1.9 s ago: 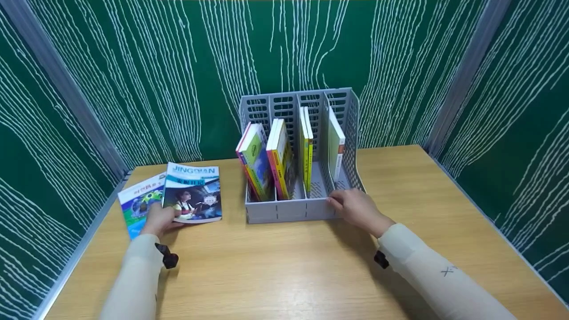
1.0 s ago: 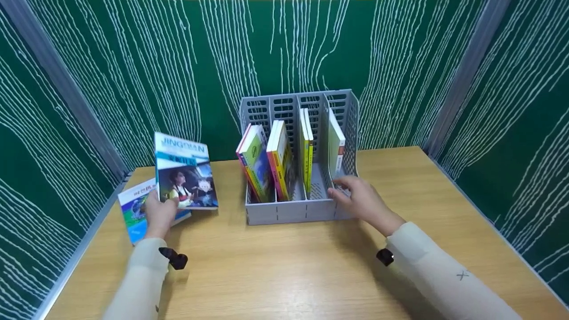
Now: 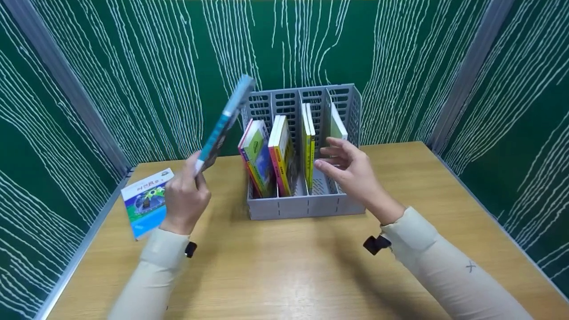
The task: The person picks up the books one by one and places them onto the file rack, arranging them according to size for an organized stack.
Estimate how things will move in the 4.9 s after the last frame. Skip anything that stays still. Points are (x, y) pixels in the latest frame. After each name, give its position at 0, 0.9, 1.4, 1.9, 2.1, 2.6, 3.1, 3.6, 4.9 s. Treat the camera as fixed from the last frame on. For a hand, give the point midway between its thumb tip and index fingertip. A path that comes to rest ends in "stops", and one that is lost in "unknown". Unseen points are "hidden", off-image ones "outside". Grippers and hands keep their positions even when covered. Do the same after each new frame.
teal and white JINGDIAN book: (224, 126) (300, 146) (311, 149) (340, 132) (358, 126) (395, 114) (398, 119) (366, 125) (345, 143)
left hand: (213, 159) (273, 174) (285, 176) (278, 172) (282, 184) (288, 203) stops
right hand: (332, 150) (322, 154) (336, 147) (368, 135) (383, 130) (421, 126) (419, 130) (381, 131) (353, 149)

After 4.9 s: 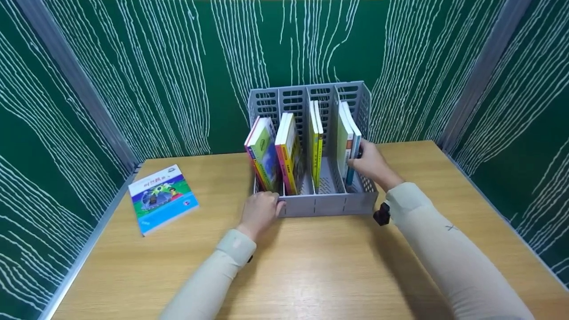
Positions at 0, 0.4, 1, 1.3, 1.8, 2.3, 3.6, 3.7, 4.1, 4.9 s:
blue and white illustrated textbook: (163, 198) (163, 198) (163, 198) (163, 198) (163, 198) (163, 198) (164, 199) (165, 199) (168, 199) (175, 192)
left hand: (292, 201) (292, 202) (291, 199) (273, 189) (222, 191) (182, 204) (169, 216) (169, 216) (173, 216) (171, 202)
right hand: (360, 148) (358, 147) (363, 152) (366, 160) (354, 182) (345, 192) (343, 197) stops

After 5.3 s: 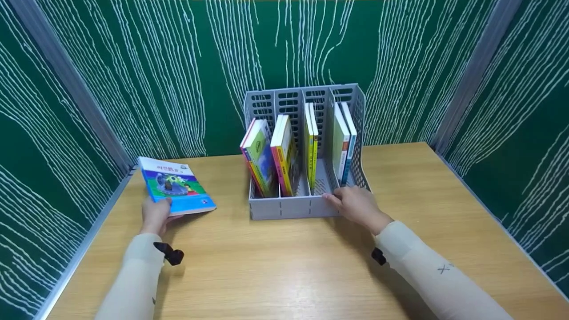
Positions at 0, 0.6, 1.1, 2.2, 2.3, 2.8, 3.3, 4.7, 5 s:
blue and white illustrated textbook: (176, 187) (187, 173) (190, 161) (222, 132) (229, 130) (270, 126) (303, 136) (359, 120) (392, 111)
left hand: (174, 195) (189, 185) (196, 179) (219, 166) (222, 165) (246, 159) (279, 164) (280, 165) (281, 182)
right hand: (340, 199) (339, 199) (339, 198) (341, 171) (340, 167) (333, 158) (328, 156) (386, 132) (415, 124)

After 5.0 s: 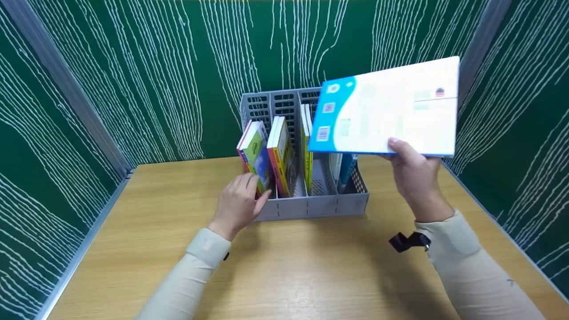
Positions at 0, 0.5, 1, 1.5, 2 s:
blue and white illustrated textbook: (384, 111) (429, 104) (404, 112) (371, 133) (355, 143)
left hand: (277, 183) (281, 201) stops
right hand: (408, 124) (438, 123) (414, 131) (380, 151) (364, 155)

